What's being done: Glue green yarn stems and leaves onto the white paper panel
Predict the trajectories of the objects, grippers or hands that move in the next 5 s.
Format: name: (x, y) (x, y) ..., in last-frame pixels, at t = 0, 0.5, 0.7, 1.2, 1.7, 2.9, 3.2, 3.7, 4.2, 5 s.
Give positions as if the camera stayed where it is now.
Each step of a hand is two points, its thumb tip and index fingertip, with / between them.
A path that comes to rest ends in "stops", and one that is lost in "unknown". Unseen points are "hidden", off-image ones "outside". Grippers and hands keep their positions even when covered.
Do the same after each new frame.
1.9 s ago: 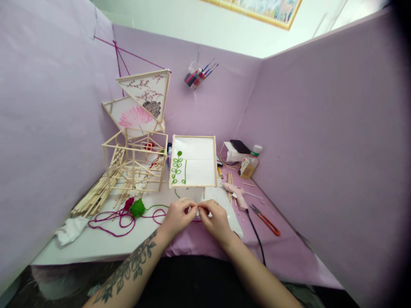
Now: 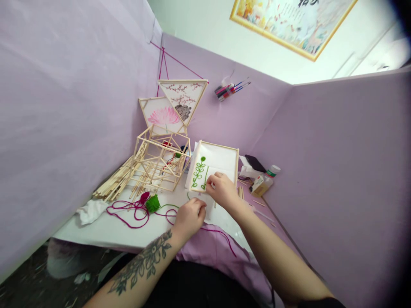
left hand: (202, 207)/(207, 207) (203, 210)/(206, 211) (203, 210)/(207, 211) (202, 209)/(207, 211) (202, 209)/(207, 210) (202, 206)/(206, 201) (202, 205)/(206, 198) (201, 206)/(206, 202) (201, 206)/(205, 204) (201, 205)/(204, 196)

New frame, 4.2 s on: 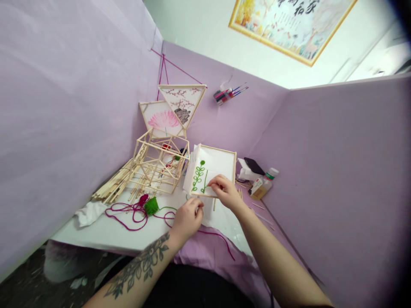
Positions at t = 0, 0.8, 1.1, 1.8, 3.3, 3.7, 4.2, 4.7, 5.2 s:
left hand: (199, 208)/(204, 207) (199, 208)/(202, 199) (201, 209)/(204, 204) (199, 205)/(202, 192) (201, 201)/(203, 187) stops
right hand: (212, 185)/(208, 187) (210, 185)/(206, 188) (208, 183)/(205, 187) (207, 181)/(203, 185) (209, 182)/(204, 185) (209, 182)/(203, 185) (218, 176)/(213, 175) (212, 188)/(205, 184) (215, 188)/(209, 185)

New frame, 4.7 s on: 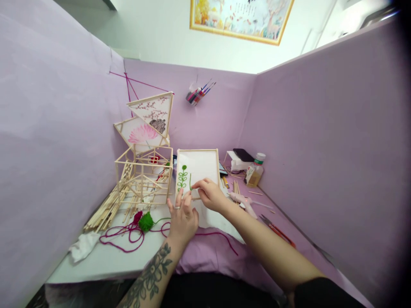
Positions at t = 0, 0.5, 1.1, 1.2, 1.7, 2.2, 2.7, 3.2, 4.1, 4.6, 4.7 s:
left hand: (191, 209)/(193, 194) (192, 207)/(193, 192) (192, 207)/(194, 191) (192, 207)/(192, 192) (196, 205)/(197, 205) (194, 201)/(197, 207) (196, 201)/(198, 206) (190, 199)/(193, 202) (190, 199)/(194, 203) (201, 217)/(201, 210) (202, 218)/(201, 209)
right hand: (201, 191)/(193, 189) (202, 190)/(196, 188) (202, 191)/(195, 192) (202, 191)/(195, 192) (203, 188)/(198, 189) (232, 195)/(236, 200) (218, 200)/(221, 200) (203, 193)/(195, 188) (210, 186)/(208, 179) (226, 211)/(230, 216) (226, 213)/(229, 217)

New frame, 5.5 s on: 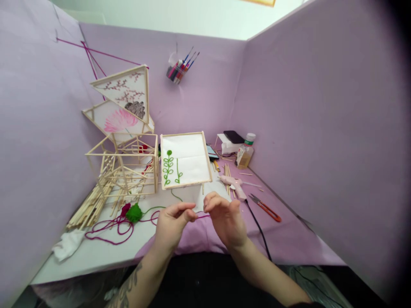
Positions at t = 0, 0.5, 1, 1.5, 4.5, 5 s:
left hand: (194, 210)/(193, 207) (193, 212)/(197, 208) (179, 200)/(179, 201) (180, 206)/(175, 203) (52, 246)/(35, 248) (53, 247)/(36, 248)
right hand: (238, 197)/(210, 212) (228, 211)/(197, 210) (238, 193)/(216, 206) (239, 187)/(223, 186) unknown

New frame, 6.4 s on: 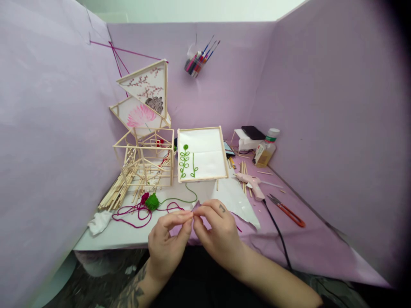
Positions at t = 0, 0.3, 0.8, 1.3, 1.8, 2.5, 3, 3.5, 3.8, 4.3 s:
left hand: (190, 223)/(182, 220) (188, 217)/(175, 214) (189, 219)/(176, 215) (190, 217)/(176, 212) (189, 217)/(178, 213) (192, 233)/(198, 232) (179, 204)/(183, 201) (169, 207)/(169, 209) (163, 202)/(168, 202) (179, 198)/(176, 202)
right hand: (199, 215)/(194, 217) (205, 213)/(200, 217) (201, 218)/(196, 220) (201, 214)/(198, 218) (198, 215)/(191, 213) (198, 219)/(196, 224) (244, 205)/(244, 211) (251, 208)/(248, 210) (259, 203)/(254, 210) (289, 205)/(293, 200)

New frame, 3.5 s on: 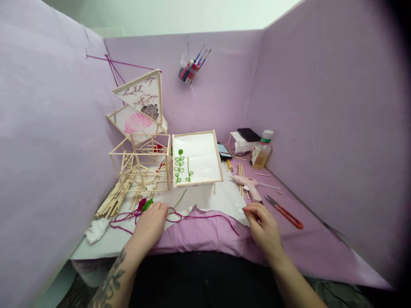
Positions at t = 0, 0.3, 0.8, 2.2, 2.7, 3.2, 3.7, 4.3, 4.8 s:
red-handled thread snips: (285, 213) (285, 213) (283, 210) (212, 220) (211, 220) (228, 216) (274, 207) (282, 205) (293, 219)
left hand: (165, 212)/(166, 215) (159, 207)/(164, 207) (175, 203)/(173, 207) (200, 211)/(202, 213) (201, 210)/(202, 213) (176, 199)/(178, 197) (182, 214)/(181, 218) (184, 216)/(184, 221) (183, 215)/(183, 218)
right hand: (246, 211)/(243, 213) (254, 206)/(249, 214) (286, 207)/(290, 201) (214, 215)/(206, 223) (213, 213)/(207, 223) (226, 207)/(219, 208) (268, 203)/(266, 197) (279, 205)/(280, 198) (291, 215)/(289, 217)

